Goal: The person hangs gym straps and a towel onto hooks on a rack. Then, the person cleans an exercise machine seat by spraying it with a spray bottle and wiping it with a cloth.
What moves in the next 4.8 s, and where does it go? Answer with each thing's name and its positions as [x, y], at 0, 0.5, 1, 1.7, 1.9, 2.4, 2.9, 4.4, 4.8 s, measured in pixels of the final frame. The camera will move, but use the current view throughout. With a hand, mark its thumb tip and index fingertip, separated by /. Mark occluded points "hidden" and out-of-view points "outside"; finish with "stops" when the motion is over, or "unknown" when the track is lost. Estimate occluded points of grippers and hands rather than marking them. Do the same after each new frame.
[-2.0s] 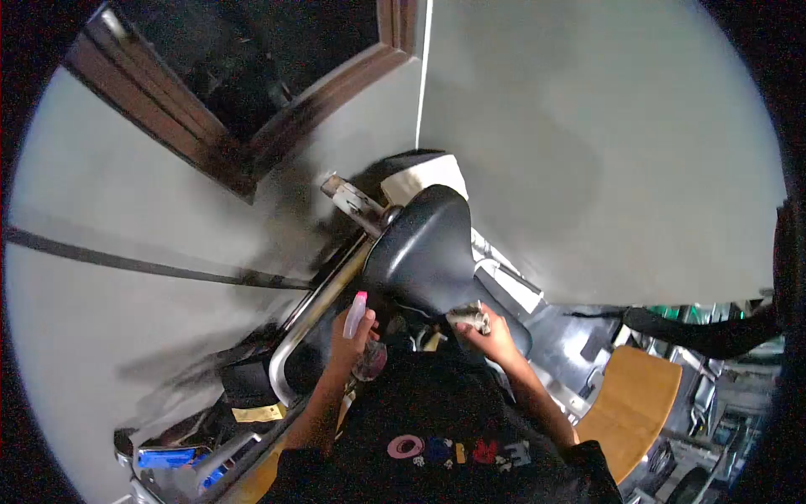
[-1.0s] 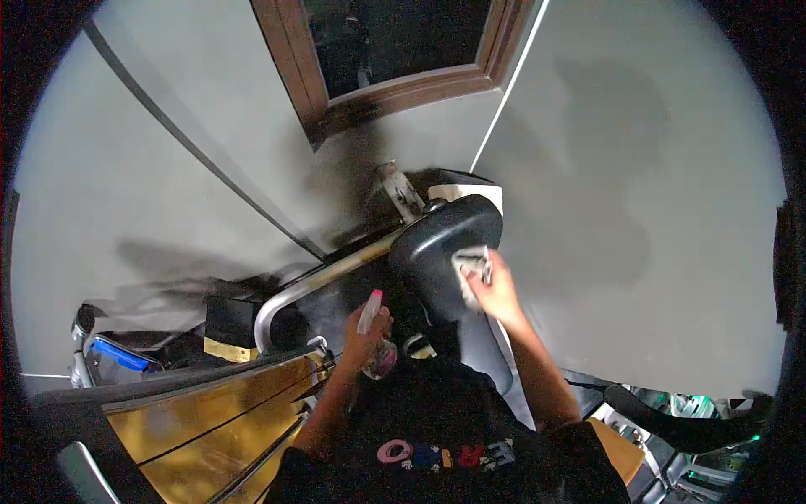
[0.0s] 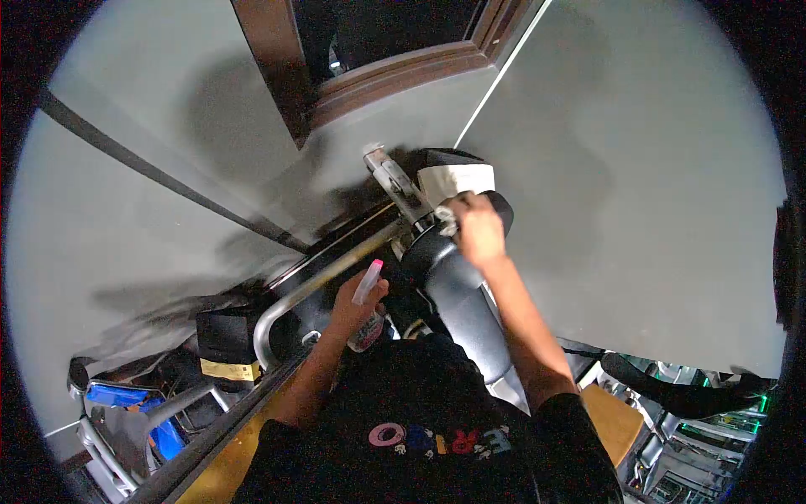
clear spray bottle with pink nozzle: [366, 318] [365, 318] [358, 319] [348, 328] [364, 344] [397, 392] [407, 396] [407, 378] [393, 393]
small gray cleaning cloth: [448, 218] [409, 251] [407, 261] [429, 236] [417, 268] [407, 286] [403, 274] [444, 214] [469, 207]
left hand: [387, 282]/[382, 282] [383, 287]/[379, 285] [376, 287]/[373, 289] [356, 293]/[352, 286] [371, 311]/[365, 306] [398, 363]/[391, 359] [407, 366]/[402, 366] [411, 350]/[405, 347] [395, 366]/[389, 366]
right hand: [460, 227]/[449, 207] [422, 261]/[406, 250] [422, 267]/[406, 262] [435, 238]/[424, 232] [405, 292]/[396, 293] [409, 314]/[410, 309] [409, 285]/[405, 282] [456, 220]/[440, 206] [480, 213]/[464, 198]

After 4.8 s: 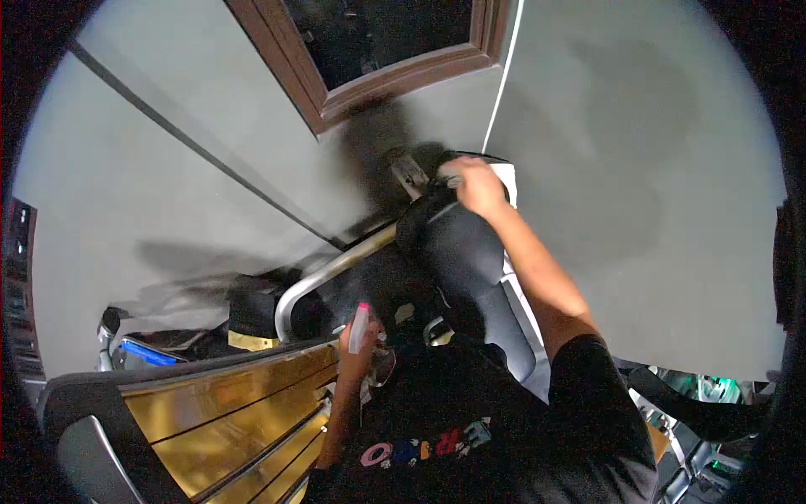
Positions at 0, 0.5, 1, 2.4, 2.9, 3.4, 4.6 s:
clear spray bottle with pink nozzle: [373, 354] [394, 345] [428, 325] [461, 233] [447, 249] [434, 247] [430, 245]
small gray cleaning cloth: [452, 176] [406, 286] [510, 314] [520, 282] [517, 276] [493, 187] [500, 166]
left hand: [376, 325]/[373, 327] [398, 314]/[397, 313] [440, 276]/[439, 280] [491, 182]/[479, 179] [466, 199]/[455, 193] [447, 206]/[444, 200] [446, 208]/[445, 223]
right hand: [463, 182]/[446, 168] [414, 290]/[398, 279] [511, 312]/[505, 302] [521, 280]/[517, 269] [519, 274]/[515, 263] [491, 196]/[499, 177] [504, 175]/[498, 156]

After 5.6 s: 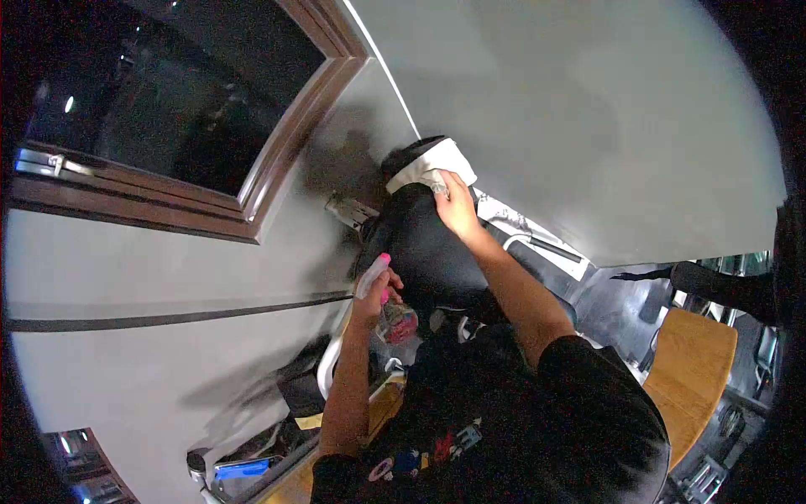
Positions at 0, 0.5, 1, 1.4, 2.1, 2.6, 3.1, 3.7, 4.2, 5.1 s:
clear spray bottle with pink nozzle: [392, 311] [392, 308] [396, 308] [397, 307] [400, 304] [398, 306] [399, 306] [436, 353] [432, 362] [450, 359]
small gray cleaning cloth: [436, 181] [394, 200] [415, 185] [417, 184] [452, 186] [498, 228] [528, 272] [511, 312] [495, 335] [512, 353]
left hand: [384, 272]/[394, 274] [390, 270]/[396, 275] [388, 264]/[397, 274] [383, 263]/[386, 255] [386, 262]/[392, 258] [382, 260]/[385, 254] [387, 260]/[389, 251] [420, 326]/[423, 327] [413, 330]/[418, 329] [439, 324]/[438, 322]
right hand: [439, 193]/[434, 171] [403, 212]/[392, 187] [431, 192]/[421, 171] [428, 193]/[422, 173] [452, 197]/[448, 178] [500, 232]/[495, 220] [528, 266]/[528, 258] [510, 311]/[507, 299] [495, 341]/[492, 328] [510, 363]/[511, 342]

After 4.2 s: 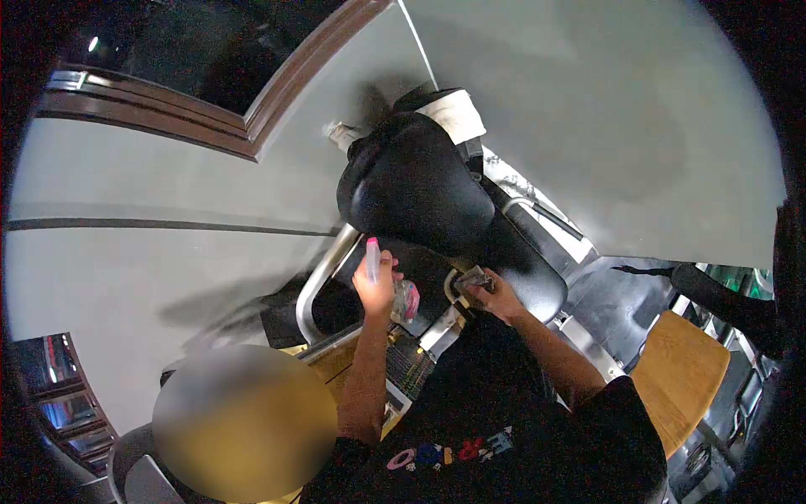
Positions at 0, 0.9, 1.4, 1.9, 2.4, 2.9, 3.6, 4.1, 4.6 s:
clear spray bottle with pink nozzle: [397, 290] [413, 286] [415, 280] [428, 270] [431, 313] [430, 354] [420, 373] [437, 367] [432, 367]
small gray cleaning cloth: [472, 282] [486, 303] [490, 294] [476, 273] [485, 234] [367, 213] [443, 211] [410, 211] [390, 235]
left hand: [382, 252]/[388, 253] [405, 244]/[406, 245] [407, 231]/[408, 233] [434, 219]/[431, 221] [427, 270]/[427, 273] [437, 336]/[439, 339] [435, 367]/[425, 362] [452, 361]/[442, 353] [447, 362]/[437, 356]
right hand: [470, 287]/[471, 274] [481, 312]/[487, 292] [488, 303]/[489, 285] [475, 279]/[475, 268] [483, 236]/[490, 218] [384, 218]/[369, 202] [440, 209]/[439, 199] [417, 215]/[404, 204] [393, 231]/[382, 219]

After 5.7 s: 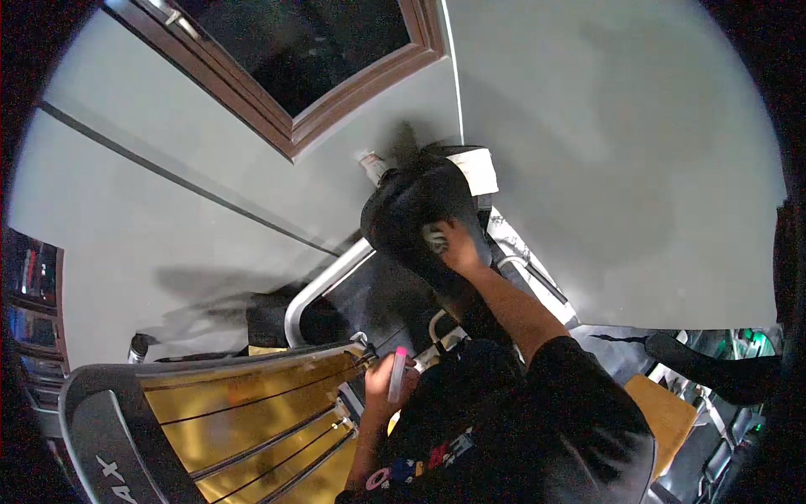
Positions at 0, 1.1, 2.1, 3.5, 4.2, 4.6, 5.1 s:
clear spray bottle with pink nozzle: [402, 377] [408, 344] [424, 331] [421, 327] [411, 330] stops
small gray cleaning cloth: [435, 237] [429, 217] [471, 195] [455, 363] [451, 300] [436, 328] [438, 328]
left hand: [416, 372]/[409, 365] [415, 339]/[411, 335] [429, 320]/[428, 326] [433, 319]/[429, 320] [419, 320]/[416, 322] [410, 321]/[412, 323] [418, 319]/[414, 315]
right hand: [439, 246]/[435, 223] [431, 231]/[426, 218] [474, 205]/[472, 186] [453, 361]/[455, 354] [447, 300]/[452, 292] [433, 328]/[437, 321] [431, 331]/[435, 322]

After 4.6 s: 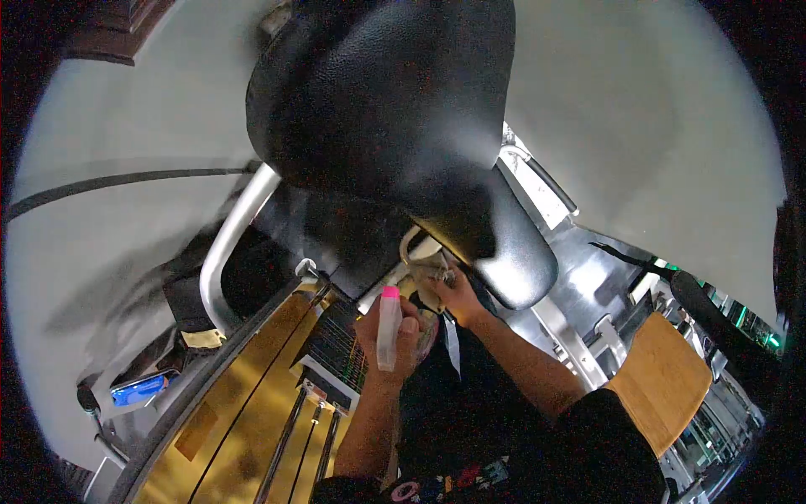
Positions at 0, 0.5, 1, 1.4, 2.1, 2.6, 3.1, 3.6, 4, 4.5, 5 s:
clear spray bottle with pink nozzle: [403, 331] [409, 329] [408, 339] [409, 350] [437, 359] [435, 350] [423, 363] [423, 364] [417, 371] stops
small gray cleaning cloth: [431, 276] [435, 277] [447, 146] [475, 156] [400, 128] [434, 144] [489, 149] [441, 222] [396, 193] [449, 233] [438, 239]
left hand: [412, 319]/[412, 311] [431, 316]/[414, 296] [426, 319]/[412, 307] [432, 338]/[420, 325] [455, 351]/[448, 336] [455, 344]/[445, 331] [436, 346]/[433, 341] [415, 337]/[425, 335] [434, 362]/[428, 351] [420, 356]/[421, 348] [428, 366]/[425, 355]
right hand: [427, 279]/[428, 262] [426, 286]/[427, 266] [437, 160]/[456, 125] [476, 164]/[480, 139] [407, 142]/[408, 102] [435, 160]/[447, 128] [476, 164]/[490, 139] [439, 231]/[447, 208] [397, 207]/[415, 168] [443, 235]/[451, 219] [437, 244]/[446, 219]

